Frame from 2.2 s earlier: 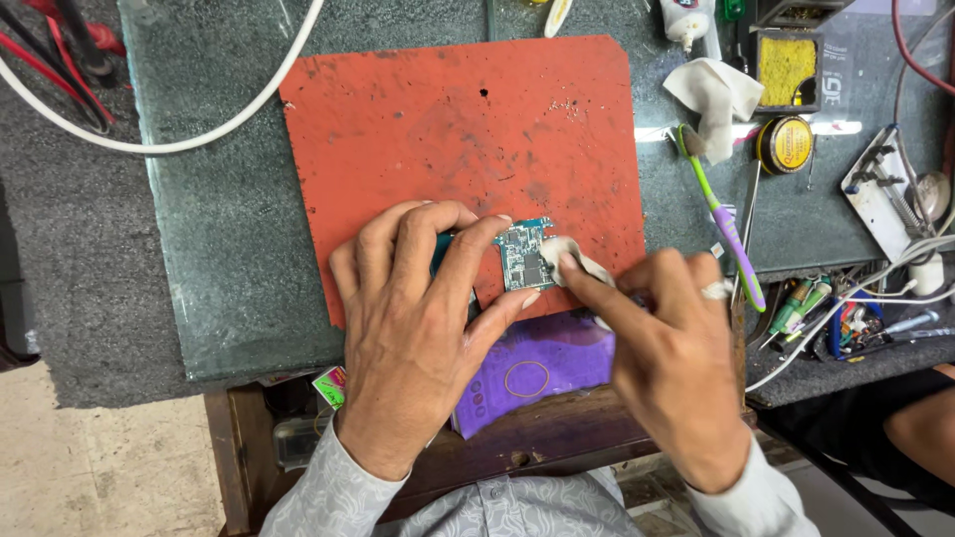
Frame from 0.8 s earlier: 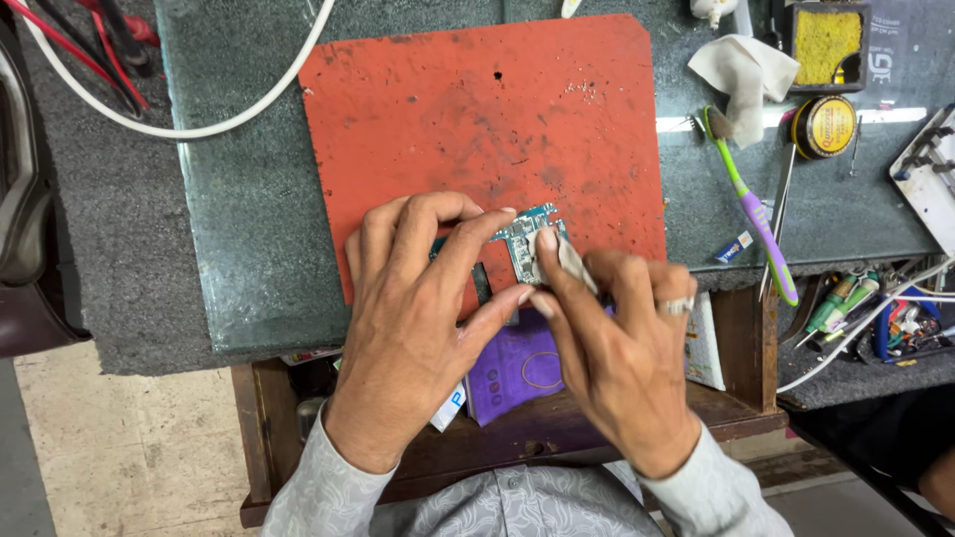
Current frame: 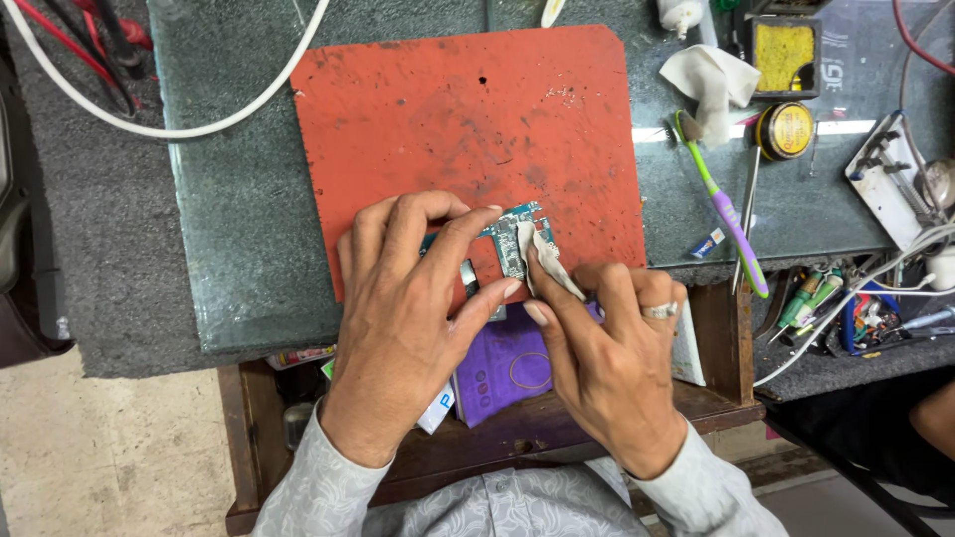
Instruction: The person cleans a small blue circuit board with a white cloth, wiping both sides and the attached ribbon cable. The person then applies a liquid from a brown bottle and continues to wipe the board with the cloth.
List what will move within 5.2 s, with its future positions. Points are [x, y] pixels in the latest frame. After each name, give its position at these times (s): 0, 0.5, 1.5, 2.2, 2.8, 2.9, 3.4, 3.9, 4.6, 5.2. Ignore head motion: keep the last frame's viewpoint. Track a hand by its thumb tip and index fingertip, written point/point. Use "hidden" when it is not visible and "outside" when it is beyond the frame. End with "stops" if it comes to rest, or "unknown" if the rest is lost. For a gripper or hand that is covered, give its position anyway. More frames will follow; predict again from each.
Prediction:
soiled white wiping cloth: [549, 261] [554, 243] [605, 250] [574, 240] [547, 234] [544, 233] [548, 233] [552, 239] [564, 263] [578, 279]
left hand: [514, 294]/[490, 212] [515, 296]/[491, 212] [524, 290]/[491, 214] [530, 294]/[509, 202] [523, 293]/[495, 202] stops
right hand: [524, 296]/[529, 235] [537, 300]/[539, 239] [581, 280]/[623, 259] [596, 247]/[602, 237] [561, 250]/[577, 238] [560, 247]/[575, 238] [566, 245]/[575, 237] [572, 258]/[584, 250] [570, 254]/[573, 225] [581, 251]/[583, 239]

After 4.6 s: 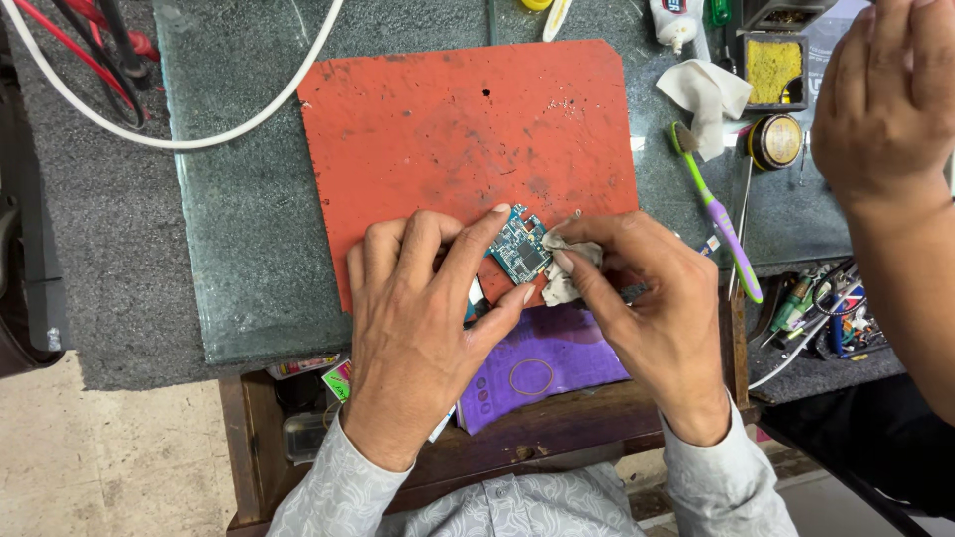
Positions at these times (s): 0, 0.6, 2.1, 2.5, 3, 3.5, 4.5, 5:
small blue circuit board: [513, 249] [515, 246] [545, 178] [555, 180] [500, 185] [493, 182] [485, 199] [489, 200]
soiled white wiping cloth: [569, 270] [582, 286] [663, 59] [663, 59] [651, 63] [495, 225] [517, 259] [662, 146]
left hand: [524, 297]/[499, 211] [525, 297]/[502, 211] [520, 194]/[539, 137] [523, 199]/[528, 115] [478, 207]/[473, 120] [476, 208]/[477, 141] [461, 204]/[475, 162] [454, 190]/[463, 142]
right hand: [574, 261]/[576, 233] [584, 258]/[585, 246] [624, 132]/[613, 106] [654, 122]/[641, 94] [652, 101]/[680, 81] [528, 237]/[530, 220] [577, 311]/[522, 270] [639, 210]/[667, 128]

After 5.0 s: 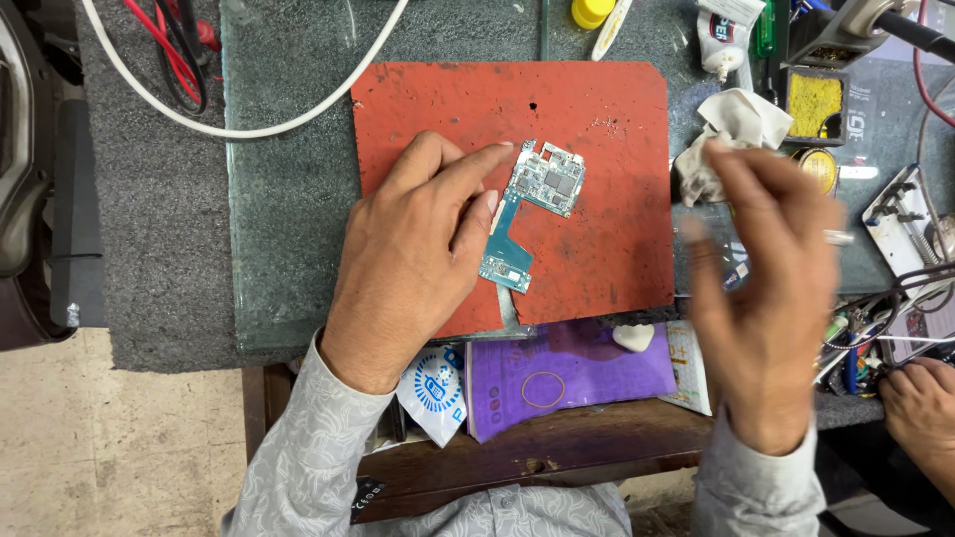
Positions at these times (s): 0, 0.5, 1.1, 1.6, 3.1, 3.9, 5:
small blue circuit board: [525, 209] [526, 201] [491, 152] [512, 164] hidden [579, 243] [542, 227]
soiled white wiping cloth: [698, 169] [735, 151] [735, 151] [735, 151] [735, 151] [735, 151] [773, 131]
left hand: [493, 196]/[505, 151] [502, 179]/[506, 137] [491, 170]/[490, 128] [499, 183]/[503, 151] [553, 215]/[554, 181] [566, 250]/[588, 142] [533, 287]/[557, 150]
right hand: [675, 228]/[710, 149] [520, 302]/[620, 118] [538, 280]/[610, 166] [537, 265]/[569, 206] unknown

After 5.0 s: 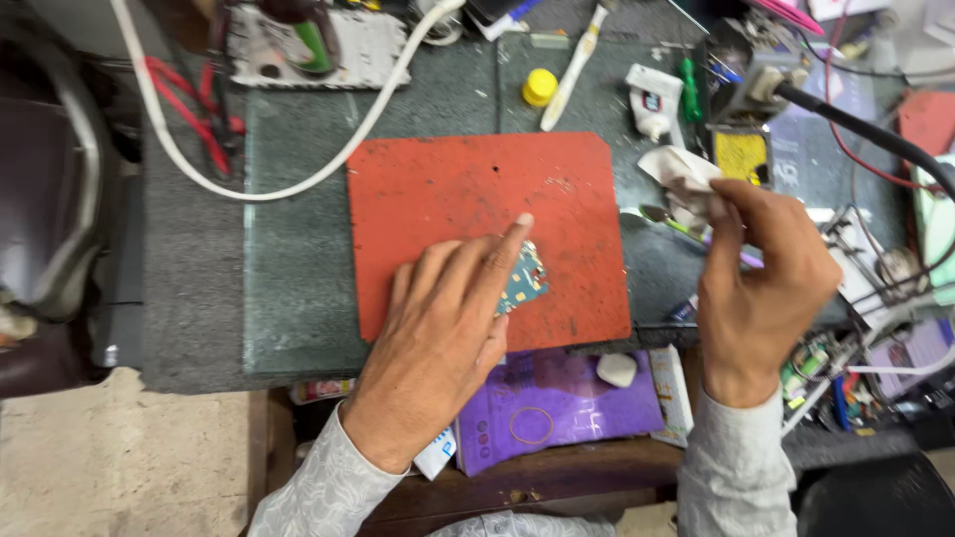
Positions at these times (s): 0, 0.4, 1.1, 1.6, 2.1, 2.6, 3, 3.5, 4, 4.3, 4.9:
small blue circuit board: [521, 280] [495, 297] [495, 297] [495, 297] [495, 297] [495, 297] [495, 297] [495, 297] [495, 297] [495, 297] [491, 306]
soiled white wiping cloth: [695, 197] [572, 268] [582, 268] [596, 284] [561, 308] [568, 309] [567, 311] [567, 301] [594, 296] [592, 291] [495, 291]
brown bottle: [298, 33] [298, 33] [387, 155] [452, 250] [497, 251] [517, 244] [511, 245] [487, 255] [322, 60] [312, 46] hidden
left hand: [507, 331]/[515, 220] [364, 75]/outside [426, 184]/[356, 125] [451, 286]/[456, 217] [511, 280]/[544, 251] [553, 270]/[568, 262] [553, 272]/[563, 264] [498, 285]/[518, 237] [367, 100]/[292, 35] [349, 48]/[288, 19] [477, 345]/[459, 293]
right hand: [717, 205]/[714, 193] [572, 285]/[582, 266] [578, 284]/[587, 254] [600, 296]/[606, 267] [566, 304]/[573, 284] [581, 303]/[585, 285] [580, 304]/[584, 285] [583, 305]/[587, 287] [607, 302]/[610, 281] [605, 301]/[611, 281] [520, 294]/[508, 272]

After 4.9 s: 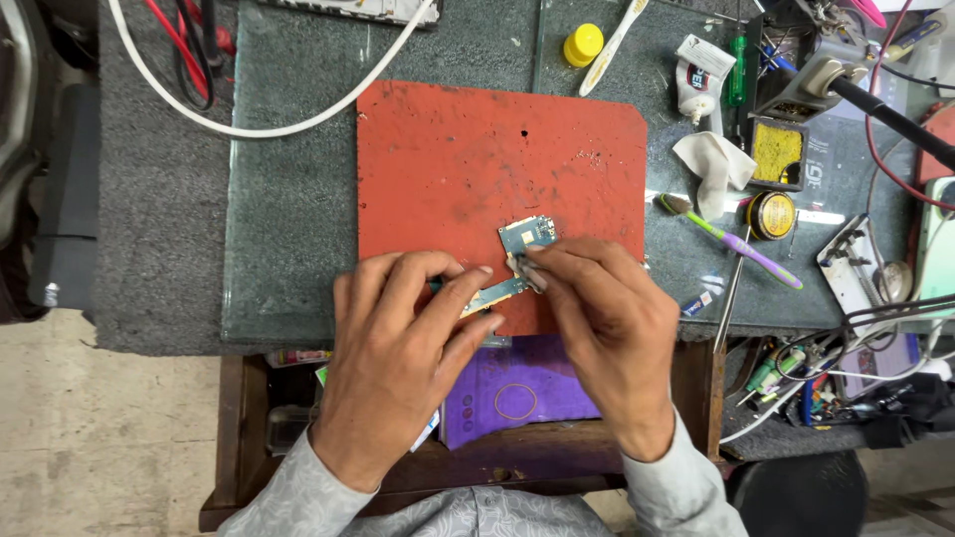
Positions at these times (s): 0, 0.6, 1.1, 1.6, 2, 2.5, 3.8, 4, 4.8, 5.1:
small blue circuit board: [504, 280] [506, 282] [507, 288] [505, 293] [504, 297] [501, 300] [520, 278] [515, 284] [525, 257] [532, 235]
soiled white wiping cloth: [522, 268] [514, 271] [534, 272] [523, 219] [511, 222] [509, 224] [476, 313] [556, 277] [448, 310] [433, 290]
left hand: [500, 328]/[487, 269] [481, 322]/[457, 254] [473, 325]/[438, 257] [466, 336]/[444, 272] [466, 338]/[443, 272] [463, 340]/[438, 275] [444, 343]/[439, 277] [444, 337]/[438, 275] [438, 337]/[417, 266] [434, 339]/[410, 262]
right hand: [549, 275]/[543, 250] [527, 270]/[520, 255] [541, 256]/[541, 252] [529, 236]/[533, 229] [529, 239]/[534, 234] [532, 248]/[533, 238] [508, 299]/[516, 305] [531, 281]/[537, 284] [464, 311]/[466, 306] [454, 302]/[454, 295]

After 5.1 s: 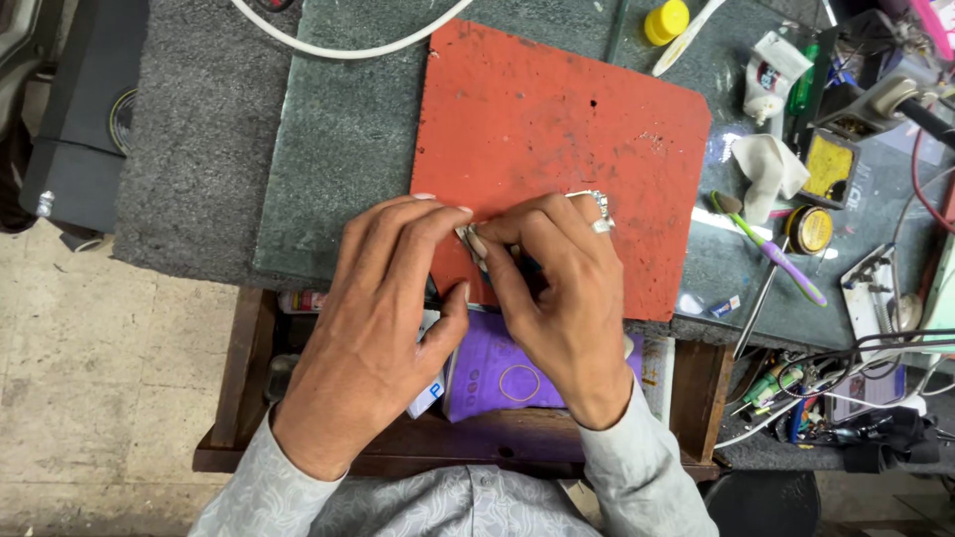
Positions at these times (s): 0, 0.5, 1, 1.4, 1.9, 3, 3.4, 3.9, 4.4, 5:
small blue circuit board: [575, 203] [560, 221] [554, 233] [553, 229] [553, 243] [554, 227] [552, 224] [553, 237] [566, 203] [558, 226]
soiled white wiping cloth: [473, 243] [479, 260] [499, 280] [504, 268] [510, 283] [510, 263] [511, 260] [512, 278] [502, 231] [517, 263]
left hand: [468, 295]/[463, 207] [463, 294]/[463, 209] [465, 292]/[465, 208] [464, 289]/[466, 216] [478, 293]/[475, 224] [479, 293]/[475, 230] [481, 292]/[477, 231] [478, 296]/[475, 231] [480, 295]/[476, 228] [482, 293]/[472, 224]
right hand: [493, 260]/[497, 252] [501, 264]/[504, 255] [511, 272]/[515, 265] [516, 263]/[519, 257] [513, 275]/[521, 272] [521, 260]/[526, 256] [521, 257]/[528, 255] [507, 260]/[515, 260] [514, 251]/[522, 252] [512, 253]/[521, 254]

